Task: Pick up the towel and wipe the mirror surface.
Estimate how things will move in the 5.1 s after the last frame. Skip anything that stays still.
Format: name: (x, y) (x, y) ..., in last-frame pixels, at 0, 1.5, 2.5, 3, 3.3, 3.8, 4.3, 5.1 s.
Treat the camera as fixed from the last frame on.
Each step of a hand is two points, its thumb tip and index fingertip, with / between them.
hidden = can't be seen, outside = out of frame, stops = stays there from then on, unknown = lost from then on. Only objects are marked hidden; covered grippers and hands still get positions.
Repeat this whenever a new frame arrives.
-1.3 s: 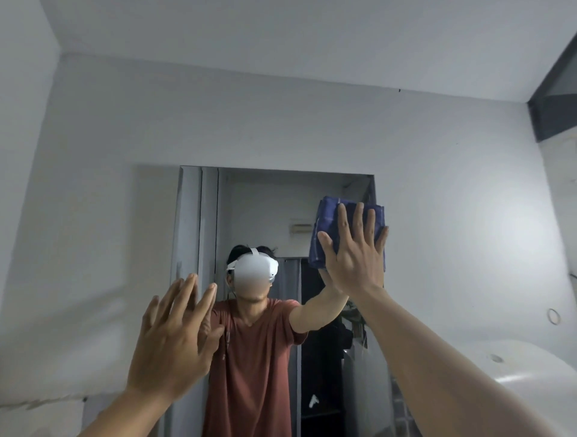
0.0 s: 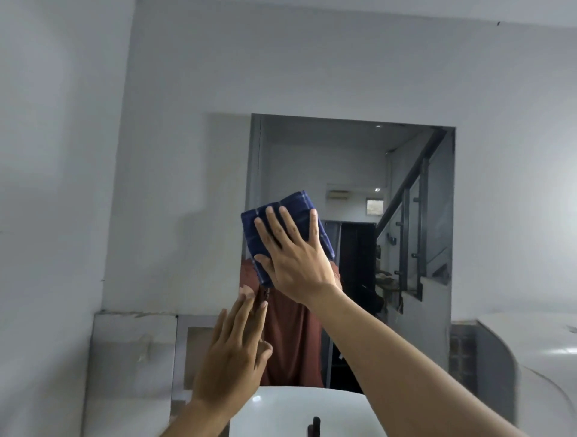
dark blue plaid towel: (287, 234) (375, 283) (322, 319) (412, 318) (415, 351) (338, 338) (271, 343) (338, 391)
left hand: (269, 350)/(260, 304) (254, 386)/(250, 347) (243, 397)/(251, 356) (255, 413)/(256, 357) (247, 421)/(248, 364) (230, 433)/(236, 387) outside/(230, 396) (241, 434)/(237, 384)
right hand: (261, 253)/(262, 219) (350, 285)/(364, 256) (303, 339)/(295, 306) (389, 323)/(400, 292) (394, 353)/(413, 323) (309, 348)/(318, 312) (255, 373)/(238, 338) (321, 413)/(306, 374)

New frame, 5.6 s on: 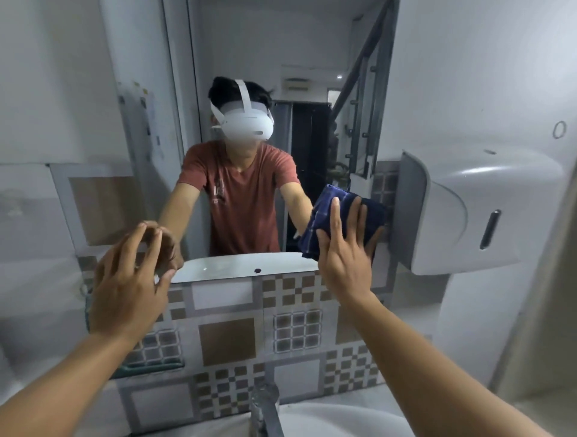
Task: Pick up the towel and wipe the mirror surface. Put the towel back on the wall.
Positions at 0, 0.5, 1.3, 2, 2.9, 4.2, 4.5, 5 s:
dark blue plaid towel: (343, 223) (301, 236) (200, 263) (335, 243) (208, 256) (185, 267) (198, 285) (175, 286)
left hand: (167, 276)/(153, 235) (136, 204)/(131, 166) (138, 188)/(136, 150) (177, 235)/(172, 193) (155, 239)/(158, 217) (162, 247)/(164, 234) (161, 230)/(162, 222) (147, 215)/(142, 211)
right hand: (325, 229)/(339, 200) (275, 244)/(281, 210) (192, 292)/(165, 276) (319, 245)/(339, 219) (203, 286)/(180, 267) (211, 255)/(184, 231) (206, 238)/(189, 221) (182, 223)/(182, 204)

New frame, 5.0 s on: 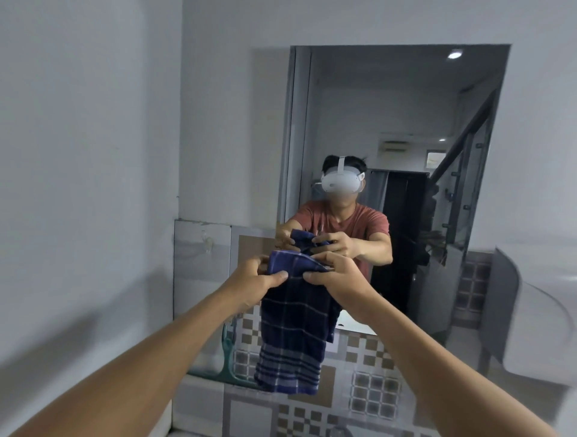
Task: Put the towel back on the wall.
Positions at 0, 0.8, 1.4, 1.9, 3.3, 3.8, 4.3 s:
dark blue plaid towel: (296, 321) (262, 308) (247, 270) (203, 289) (204, 239) (203, 248) (200, 247)
left hand: (290, 272)/(282, 266) (253, 272)/(247, 260) (207, 260)/(215, 254) (186, 255)/(203, 218) (184, 219)/(193, 213) (182, 231)/(188, 240) (195, 229)/(198, 225)
right hand: (306, 279)/(307, 266) (272, 262)/(266, 253) (262, 251)/(266, 247) (213, 263)/(216, 247) (218, 224)/(211, 216) (219, 235)/(215, 228) (210, 234)/(211, 231)

